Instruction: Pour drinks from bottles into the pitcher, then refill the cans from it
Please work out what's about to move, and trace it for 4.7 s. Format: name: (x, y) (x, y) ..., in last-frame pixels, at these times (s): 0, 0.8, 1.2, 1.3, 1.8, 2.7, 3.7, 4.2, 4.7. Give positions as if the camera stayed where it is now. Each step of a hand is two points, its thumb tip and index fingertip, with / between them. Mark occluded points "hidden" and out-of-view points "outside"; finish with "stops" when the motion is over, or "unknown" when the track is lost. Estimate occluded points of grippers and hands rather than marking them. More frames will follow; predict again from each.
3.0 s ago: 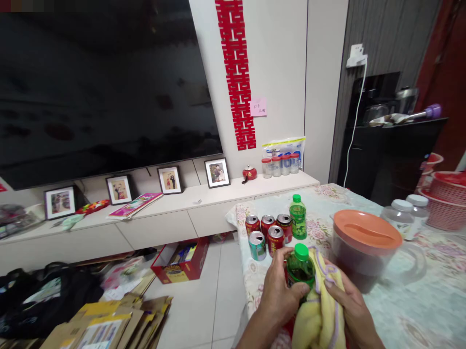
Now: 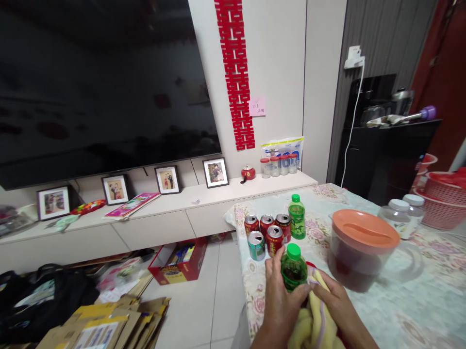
yellow cloth: (315, 318) (316, 319) (316, 311) (316, 316) (318, 306) (309, 296) (309, 295) hidden hidden
left hand: (305, 288)/(284, 249) (306, 289)/(286, 248) (300, 291)/(285, 250) (301, 289)/(286, 250) (301, 290)/(283, 250) (294, 279)/(285, 249) (293, 287)/(282, 251) (299, 294)/(282, 249) (300, 291)/(281, 247)
right hand: (311, 278)/(303, 267) (308, 280)/(300, 271) (315, 279)/(305, 262) (310, 279)/(300, 266) (316, 277)/(306, 262) (285, 239)/(280, 246) (286, 234)/(284, 242) unknown

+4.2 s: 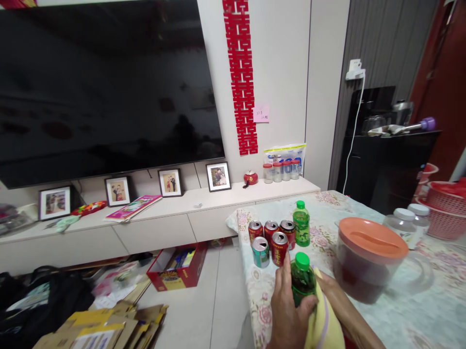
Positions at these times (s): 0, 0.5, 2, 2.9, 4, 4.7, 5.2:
yellow cloth: hidden hidden (323, 329) (326, 323) (314, 345) stops

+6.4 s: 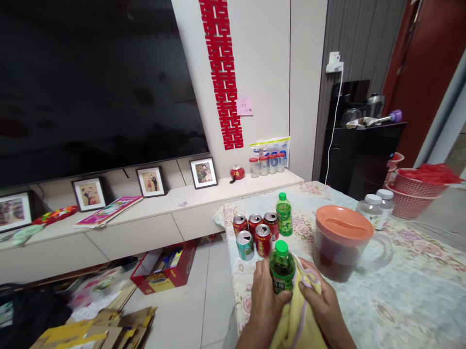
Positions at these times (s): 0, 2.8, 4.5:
green plastic bottle: (282, 270) (283, 263) (418, 225)
yellow cloth: (300, 313) (305, 307) (308, 307)
left hand: (284, 298)/(276, 261) (301, 277)/(273, 248) (298, 302)/(290, 277)
right hand: (299, 279)/(293, 260) (308, 270)/(306, 259) (409, 211)/(422, 205)

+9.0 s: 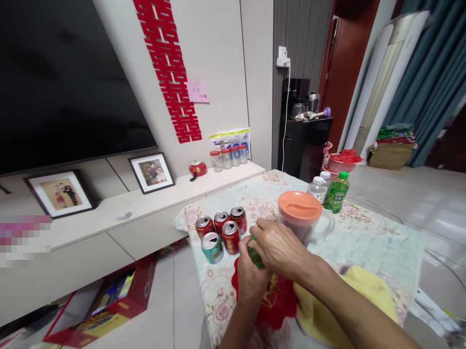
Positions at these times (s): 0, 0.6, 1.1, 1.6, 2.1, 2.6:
green bottle cap: hidden hidden (255, 226) (309, 272) (313, 258) (312, 261)
right hand: (255, 241)/(256, 245) (259, 244)/(253, 244) (261, 233)/(253, 235) (310, 275)/(302, 271) (311, 258)/(315, 262) (325, 215)/(328, 227)

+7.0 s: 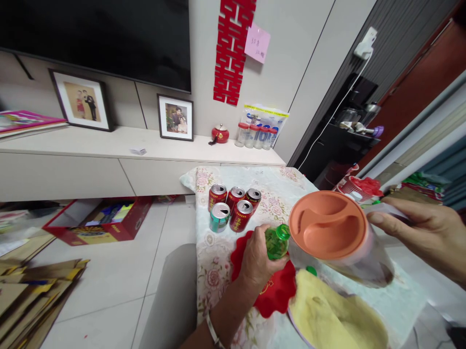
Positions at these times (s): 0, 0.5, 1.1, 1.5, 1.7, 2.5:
right hand: (369, 218)/(370, 230) (367, 217)/(371, 228) (367, 216)/(380, 232) (364, 215)/(374, 229) (365, 217)/(375, 230) (366, 217)/(379, 233)

